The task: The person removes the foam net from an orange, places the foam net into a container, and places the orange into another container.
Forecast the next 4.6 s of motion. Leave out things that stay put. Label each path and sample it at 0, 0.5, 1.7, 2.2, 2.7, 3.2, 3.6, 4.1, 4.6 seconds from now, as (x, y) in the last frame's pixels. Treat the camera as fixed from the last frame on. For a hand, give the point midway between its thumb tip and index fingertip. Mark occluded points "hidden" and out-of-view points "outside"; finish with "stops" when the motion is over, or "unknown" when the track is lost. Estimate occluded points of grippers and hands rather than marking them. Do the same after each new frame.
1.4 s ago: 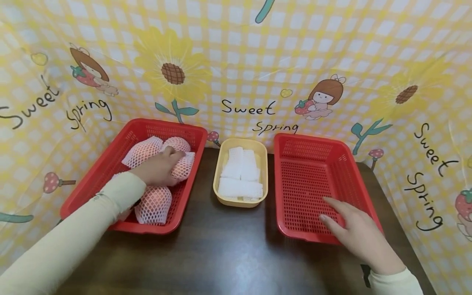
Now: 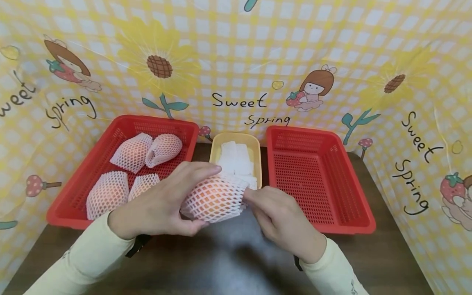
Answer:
orange: (210, 199) (222, 201) (253, 197) (301, 148) (289, 137) (281, 150) (281, 151) (281, 151) (283, 153)
white foam net: (215, 198) (226, 200) (238, 198) (209, 207) (199, 227) (191, 231) (197, 231) (198, 232) (192, 236)
left hand: (205, 197) (217, 200) (211, 190) (188, 195) (176, 209) (168, 215) (175, 213) (177, 210) (178, 204)
right hand: (234, 200) (236, 199) (245, 193) (293, 145) (278, 133) (272, 148) (270, 148) (272, 147) (272, 138)

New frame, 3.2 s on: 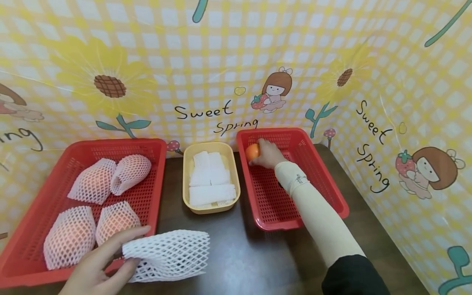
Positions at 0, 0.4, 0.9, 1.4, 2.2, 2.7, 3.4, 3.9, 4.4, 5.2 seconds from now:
white foam net: (168, 255) (176, 252) (176, 256) (170, 265) (186, 271) (198, 251) (211, 154) (206, 166) (202, 167) (212, 165)
left hand: (141, 244) (148, 240) (150, 236) (150, 229) (179, 205) (173, 171) (191, 148) (192, 158) (187, 164) unknown
right hand: (245, 151) (243, 152) (245, 151) (243, 143) (197, 250) (198, 230) (211, 146) (204, 158) (203, 162) (205, 148)

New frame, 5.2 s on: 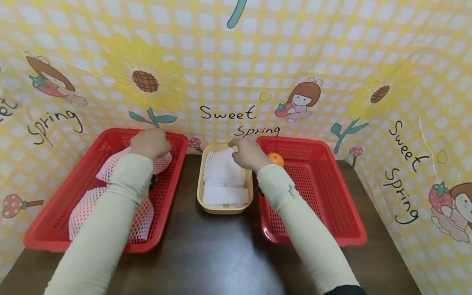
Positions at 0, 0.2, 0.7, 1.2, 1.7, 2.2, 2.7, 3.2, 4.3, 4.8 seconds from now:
orange: (159, 161) (157, 158) (161, 152) (200, 156) (224, 174) (242, 172) (255, 168) (287, 159) (274, 180) (275, 183)
white foam net: (158, 162) (157, 159) (160, 154) (198, 156) (220, 173) (230, 174) (227, 172) (212, 176) (208, 174) (207, 175)
right hand: (224, 149) (225, 152) (228, 157) (224, 158) (224, 169) (232, 171) (246, 163) (275, 152) (263, 175) (263, 179)

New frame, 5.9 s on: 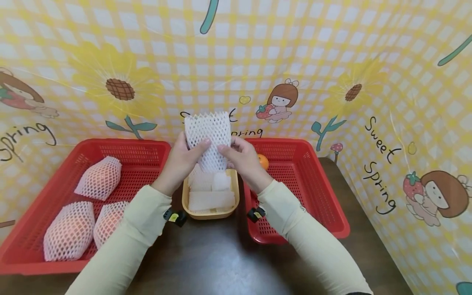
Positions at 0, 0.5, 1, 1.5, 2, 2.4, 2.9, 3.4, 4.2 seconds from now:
white foam net: (209, 141) (211, 156) (206, 166) (205, 177) (197, 178) (200, 178) (189, 186) stops
orange: (100, 179) (100, 179) (100, 179) (100, 179) (100, 179) (100, 179) (100, 179) (100, 179) (114, 169)
white foam net: (99, 179) (99, 179) (99, 179) (99, 179) (99, 179) (99, 179) (99, 179) (99, 179) (114, 170)
left hand: (197, 135) (195, 140) (196, 153) (201, 162) (202, 165) (200, 164) (194, 152) (99, 163) (112, 163)
right hand: (212, 145) (211, 148) (210, 160) (213, 169) (208, 166) (209, 169) (210, 153) (212, 140) (188, 158)

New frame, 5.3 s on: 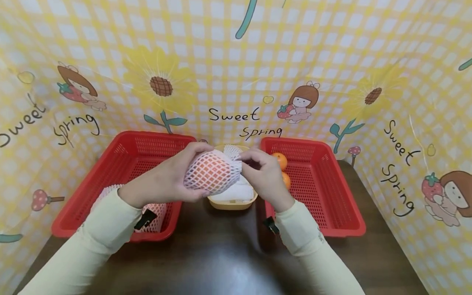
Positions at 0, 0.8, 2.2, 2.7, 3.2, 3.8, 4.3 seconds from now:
orange: (210, 172) (239, 176) (227, 198) (229, 192) (237, 180) (255, 170) (282, 158)
white foam net: (212, 172) (237, 177) (231, 196) (229, 192) (230, 182) (230, 175) (213, 167)
left hand: (204, 172) (214, 177) (224, 201) (222, 194) (215, 183) (208, 175) (192, 167)
right hand: (228, 162) (241, 177) (233, 197) (225, 190) (229, 179) (245, 162) (276, 145)

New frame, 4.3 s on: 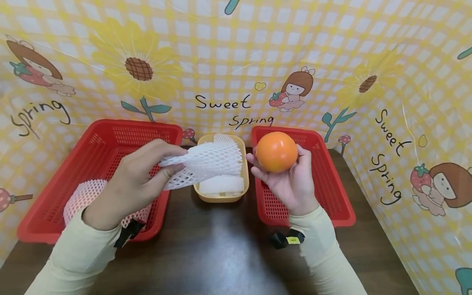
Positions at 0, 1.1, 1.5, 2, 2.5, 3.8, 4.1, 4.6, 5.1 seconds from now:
orange: (277, 152) (278, 152) (273, 147) (281, 159) (276, 192) (290, 195) (290, 195) (290, 195) hidden
white foam net: (201, 164) (200, 168) (199, 173) (194, 175) (194, 180) (212, 193) (213, 182) (224, 137) (217, 150)
left hand: (178, 165) (178, 168) (175, 172) (172, 175) (175, 177) (211, 163) (210, 144) (205, 127) (200, 143)
right hand: (270, 139) (273, 138) (264, 140) (267, 157) (262, 188) (214, 194) (213, 181) (224, 138) (218, 143)

